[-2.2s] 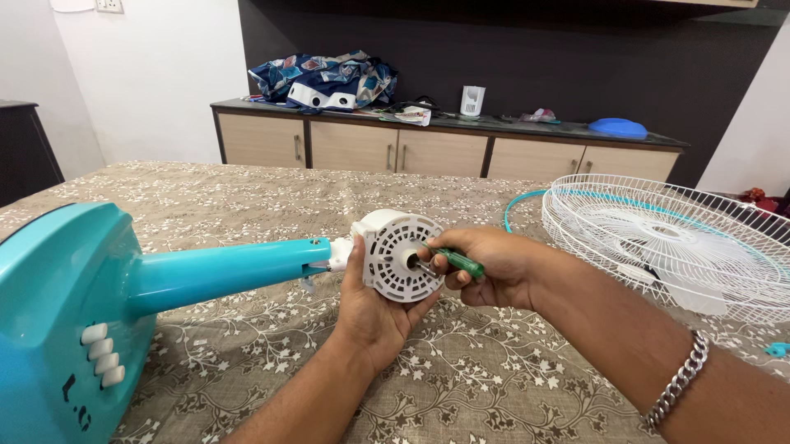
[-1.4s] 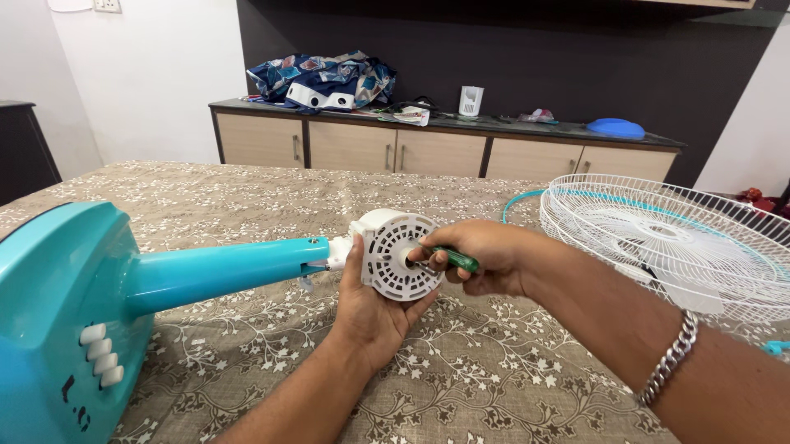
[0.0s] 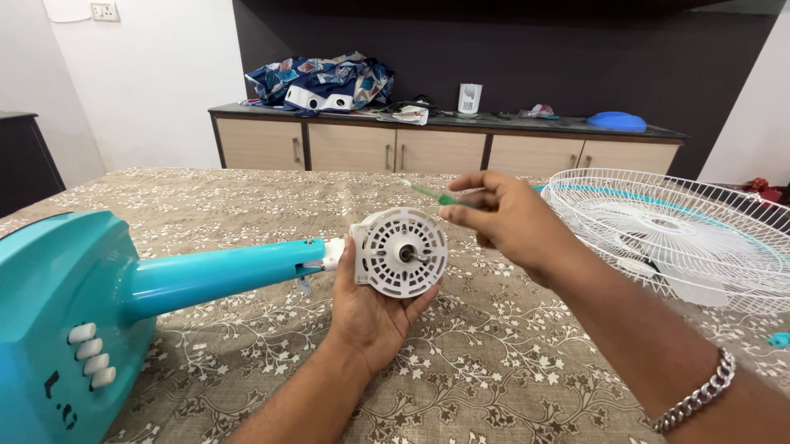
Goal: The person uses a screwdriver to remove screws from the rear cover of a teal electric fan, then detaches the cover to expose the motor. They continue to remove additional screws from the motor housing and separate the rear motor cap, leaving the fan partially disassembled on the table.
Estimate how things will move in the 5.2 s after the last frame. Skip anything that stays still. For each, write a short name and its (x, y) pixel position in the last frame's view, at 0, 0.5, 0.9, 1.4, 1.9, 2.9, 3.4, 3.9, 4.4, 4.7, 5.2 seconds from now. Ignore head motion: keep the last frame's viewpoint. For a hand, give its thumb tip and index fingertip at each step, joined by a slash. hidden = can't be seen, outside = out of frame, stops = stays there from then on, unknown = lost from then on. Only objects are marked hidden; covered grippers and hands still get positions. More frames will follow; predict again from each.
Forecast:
green-handled screwdriver: (434, 195) (475, 185) (447, 214) (435, 203) (430, 201) (414, 210) (419, 202) (410, 202) (414, 200) (414, 213) (426, 203)
right hand: (451, 214)/(451, 196) (468, 184)/(468, 183) (428, 220)/(438, 211) (415, 230)/(422, 213) (414, 216)/(427, 172) (406, 214)/(397, 188) (409, 216)/(402, 183) (417, 207)/(400, 170) (409, 217)/(402, 185) (406, 226)/(400, 201) (421, 204)/(426, 183)

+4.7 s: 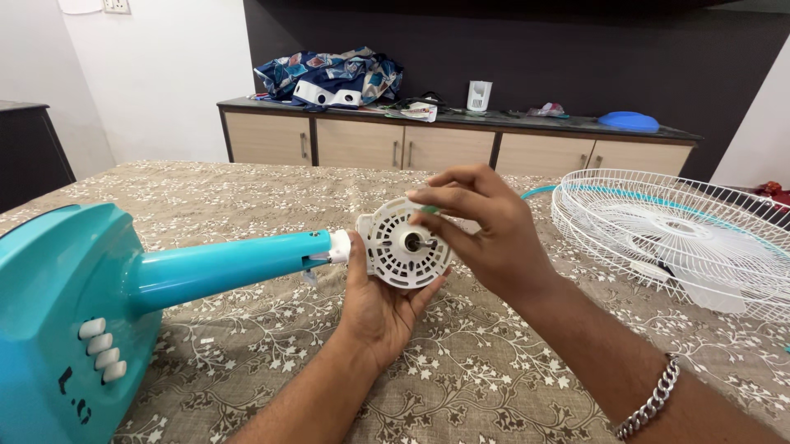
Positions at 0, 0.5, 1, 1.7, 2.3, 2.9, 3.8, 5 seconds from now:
right hand: (419, 222)/(414, 197) (435, 201)/(439, 179) (424, 221)/(432, 203) (418, 234)/(413, 210) (436, 216)/(430, 184) (421, 239)/(410, 205) (425, 231)/(410, 189) (432, 215)/(414, 185)

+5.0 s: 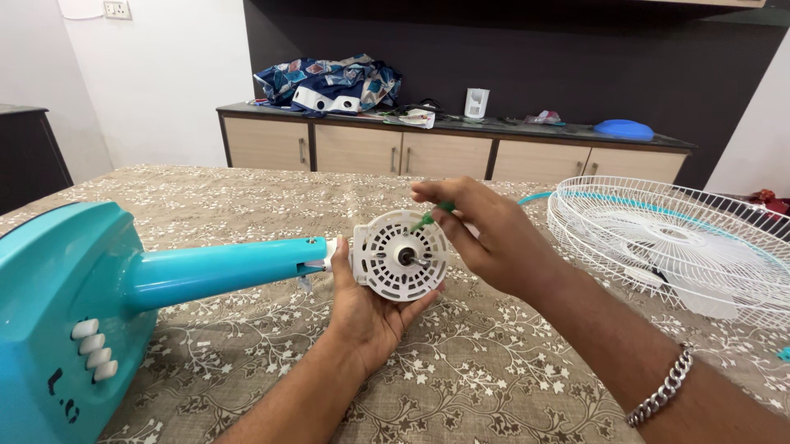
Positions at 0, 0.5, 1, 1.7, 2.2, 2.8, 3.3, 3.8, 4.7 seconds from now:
green-handled screwdriver: (432, 216) (433, 212) (470, 164) (463, 233) (498, 210) (448, 229) (446, 222) (450, 185) (427, 164)
left hand: (333, 241)/(410, 245) (334, 239)/(410, 242) (330, 244)/(412, 249) (348, 237)/(413, 241) (348, 237)/(409, 237) (346, 235)/(405, 232) (346, 237)/(403, 234) (348, 235)/(402, 233) (353, 236)/(406, 237)
right hand: (432, 218)/(414, 188) (421, 226)/(417, 187) (451, 173)/(441, 148) (435, 234)/(434, 212) (511, 172)/(489, 211) (426, 229)/(421, 223) (423, 224)/(422, 221) (429, 186)/(430, 191) (413, 152)/(411, 181)

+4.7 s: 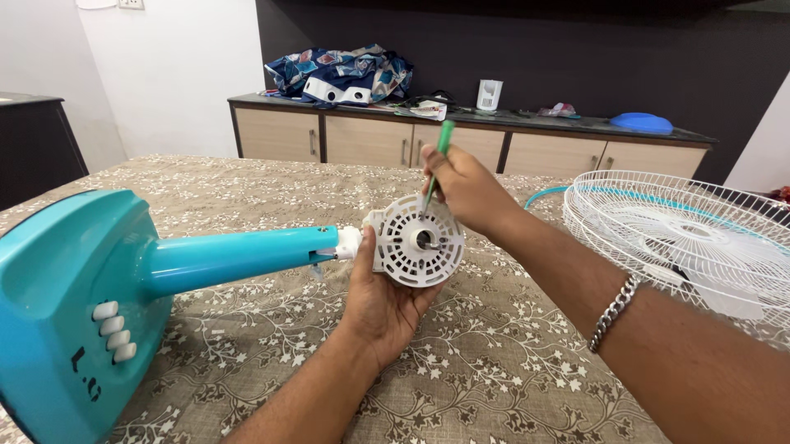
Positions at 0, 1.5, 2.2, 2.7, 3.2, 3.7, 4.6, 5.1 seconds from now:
green-handled screwdriver: (438, 158) (438, 181) (438, 185) (440, 185) (504, 234) (490, 321) (590, 270) (518, 219)
right hand: (425, 146)/(421, 175) (406, 221)/(448, 220) (422, 227)/(451, 224) (426, 224)/(452, 222) (474, 250)/(487, 261) (483, 352)/(493, 343) (571, 281)/(588, 291) (532, 182)/(509, 199)

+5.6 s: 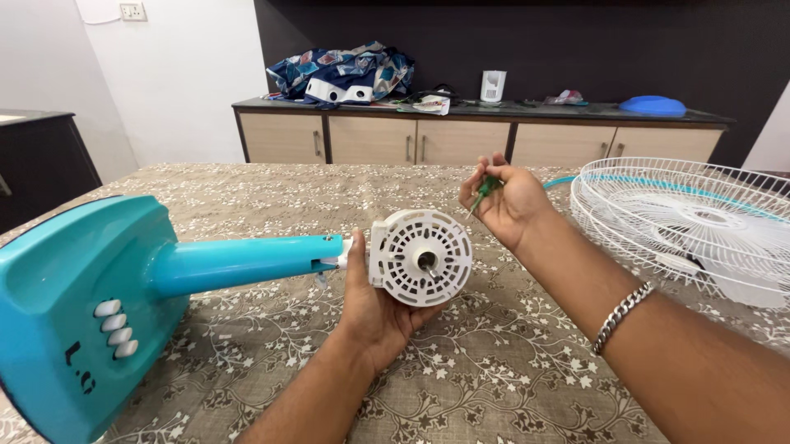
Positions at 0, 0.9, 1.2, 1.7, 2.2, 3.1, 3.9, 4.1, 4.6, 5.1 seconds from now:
green-handled screwdriver: (483, 192) (457, 202) (457, 206) (448, 162) (471, 204) (480, 154) (480, 229) (482, 233) (489, 243) (510, 260)
round white vented motor cover: (425, 258) (427, 261) (428, 263) (426, 270) (420, 254) (421, 250) (422, 253) (420, 254) (425, 258) (455, 216)
left hand: (352, 235)/(424, 240) (358, 236)/(429, 246) (360, 235)/(430, 243) (359, 236)/(423, 236) (344, 235)/(418, 234) (363, 229)/(420, 230) (371, 239)/(430, 237) stops
right hand: (494, 171)/(496, 159) (466, 161)/(471, 173) (449, 173)/(460, 179) (453, 113)/(445, 157) (448, 124)/(464, 159) (493, 97)/(477, 132) (441, 234)/(459, 246) (443, 234)/(455, 250) (455, 227)/(452, 244) (492, 188)/(474, 217)

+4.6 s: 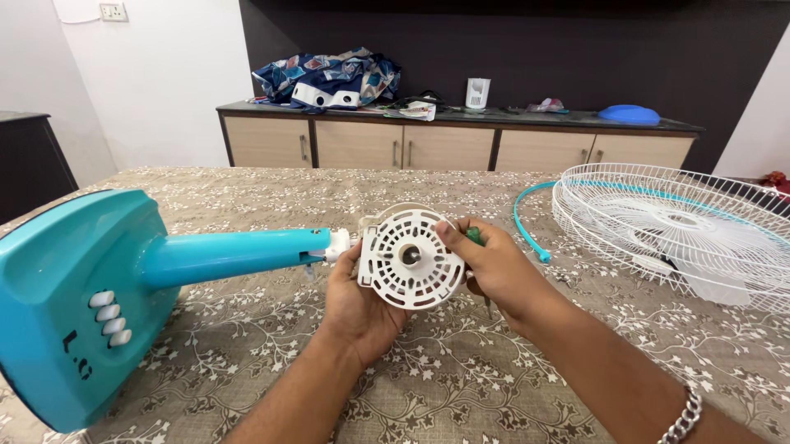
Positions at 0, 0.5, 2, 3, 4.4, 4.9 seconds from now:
teal table fan body with white motor housing: (175, 260) (175, 260) (172, 261) (241, 228) (241, 218) (243, 218)
green-handled screwdriver: (476, 244) (497, 261) (639, 285) (475, 321) (638, 300) (775, 172)
round white vented motor cover: (413, 259) (443, 218) (614, 297) (626, 305) (613, 296) (718, 152)
left hand: (359, 247)/(407, 235) (360, 244)/(411, 243) (365, 250)/(418, 253) (350, 241)/(409, 242) (320, 237)/(376, 233) (341, 236)/(382, 229)
right hand: (443, 229)/(440, 246) (479, 191)/(462, 219) (586, 295)/(601, 285) (445, 234)/(441, 248) (612, 333)/(627, 327) (718, 196)/(735, 190)

